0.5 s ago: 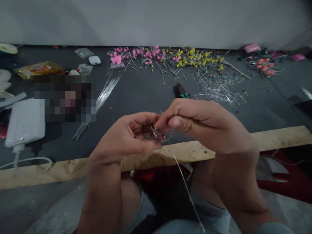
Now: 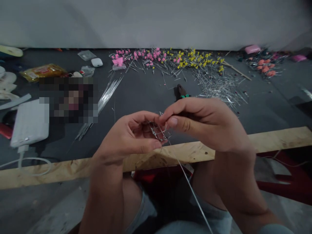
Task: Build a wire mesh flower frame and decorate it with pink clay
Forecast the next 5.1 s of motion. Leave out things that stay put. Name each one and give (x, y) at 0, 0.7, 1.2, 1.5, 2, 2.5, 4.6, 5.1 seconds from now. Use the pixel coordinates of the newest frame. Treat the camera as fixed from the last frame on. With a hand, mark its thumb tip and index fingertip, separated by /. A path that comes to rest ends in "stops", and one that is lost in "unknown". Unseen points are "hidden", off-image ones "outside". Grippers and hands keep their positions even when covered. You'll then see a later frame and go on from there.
wire mesh flower frame: (160, 131) (159, 124) (158, 122) (156, 120) (163, 108) (163, 108) (170, 114) (170, 113)
black smartphone: (72, 101) (72, 101) (72, 101) (72, 101) (72, 101) (72, 101) (54, 103) (57, 106)
left hand: (163, 147)/(163, 124) (161, 139)/(157, 125) (163, 142)/(158, 127) (163, 135)/(156, 122) (161, 106)/(161, 110) (163, 110)/(163, 110) (73, 112)/(68, 108) (169, 115)/(168, 107)
right hand: (167, 122)/(160, 124) (167, 125)/(164, 125) (164, 127)/(159, 127) (164, 127)/(160, 132) (167, 109)/(159, 98) (165, 111)/(159, 102) (173, 113)/(165, 106) (171, 111)/(164, 105)

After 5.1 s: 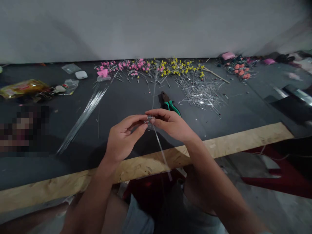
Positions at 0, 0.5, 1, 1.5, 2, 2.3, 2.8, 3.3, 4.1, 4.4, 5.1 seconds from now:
wire mesh flower frame: (150, 122) (147, 123) (147, 121) (145, 121) (145, 123) (144, 123) (143, 127) (142, 127) (140, 127) (138, 123) (143, 129)
left hand: (148, 125)/(147, 116) (146, 124)/(146, 119) (146, 124)/(144, 120) (144, 123)/(142, 119) (143, 124)/(141, 121) (140, 124)/(141, 121) (140, 128)/(145, 127) (142, 129)/(145, 125) (139, 127)/(145, 125) (139, 123)/(141, 121) (144, 125)/(143, 119)
right hand: (150, 121)/(144, 114) (147, 124)/(141, 116) (147, 122)/(143, 116) (146, 120)/(144, 117) (144, 124)/(144, 120) (144, 123)/(143, 120) (146, 130)/(149, 127) (145, 134)/(148, 134) (142, 136)/(145, 135) (146, 125)/(145, 121) (144, 117)/(144, 119)

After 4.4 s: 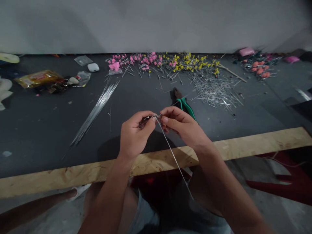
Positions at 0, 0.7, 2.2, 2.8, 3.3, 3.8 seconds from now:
wire mesh flower frame: (153, 118) (156, 124) (157, 129) (156, 130) (159, 132) (159, 134)
left hand: (154, 118)/(156, 116) (158, 121)/(158, 115) (155, 120)/(159, 120) (154, 119)/(156, 118) (154, 122)/(159, 122) (155, 126)/(162, 126)
right hand: (162, 120)/(161, 116) (159, 113)/(158, 114) (159, 119)/(158, 119) (158, 117)/(158, 121) (158, 121)/(157, 122) (158, 125)/(156, 128)

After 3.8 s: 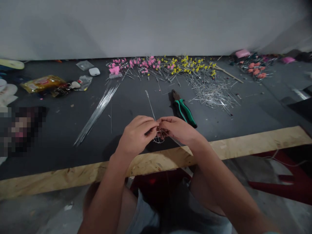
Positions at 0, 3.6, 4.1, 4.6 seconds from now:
right hand: (157, 126)/(155, 129) (32, 163)/(57, 133) outside/(50, 232) (189, 165)/(187, 171)

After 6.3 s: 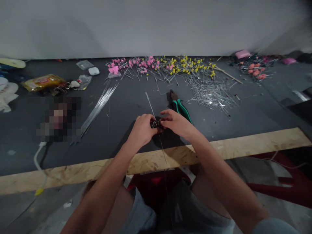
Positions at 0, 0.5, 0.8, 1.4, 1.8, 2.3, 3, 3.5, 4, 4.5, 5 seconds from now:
wire mesh flower frame: (156, 124) (149, 119) (149, 116) (158, 121) (159, 123) (160, 124) (156, 122) (157, 122) (157, 126) (158, 130) (159, 135)
left hand: (160, 129)/(155, 123) (157, 125)/(150, 113) (152, 120)/(152, 111) (155, 119)/(158, 115) (156, 120)/(158, 116) (156, 120)/(159, 114) (154, 120)/(157, 115) (151, 119)/(155, 116) (151, 121)/(155, 120) (151, 125)/(155, 125) (152, 130)/(156, 130)
right hand: (161, 123)/(159, 115) (152, 118)/(150, 118) (152, 114)/(150, 114) (159, 115)/(157, 117) (159, 116)/(160, 119) (157, 114)/(158, 118) (156, 114)/(155, 114) (156, 115)/(156, 115) (155, 117)/(155, 119) (155, 123)/(155, 124) (155, 127)/(156, 129)

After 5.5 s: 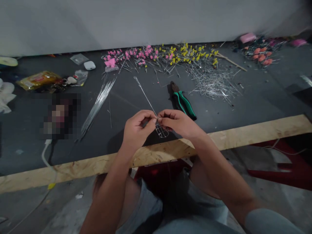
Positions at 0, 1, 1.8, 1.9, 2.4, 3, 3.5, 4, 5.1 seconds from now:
wire mesh flower frame: (161, 129) (161, 127) (161, 119) (161, 118) (158, 123) (149, 118) (152, 119) (155, 123) (152, 121)
left hand: (153, 120)/(156, 120) (155, 116)/(155, 117) (161, 119)/(160, 111) (161, 117)/(160, 110) (158, 117)/(159, 111) (151, 116)/(157, 112) (153, 115)/(156, 114) (158, 117)/(159, 113) (153, 115)/(156, 113)
right hand: (157, 120)/(159, 123) (156, 119)/(158, 122) (160, 115)/(160, 115) (158, 113)/(159, 113) (161, 110)/(161, 107) (157, 113)/(159, 109) (158, 110)/(161, 110) (163, 105)/(166, 104) (154, 112)/(153, 109)

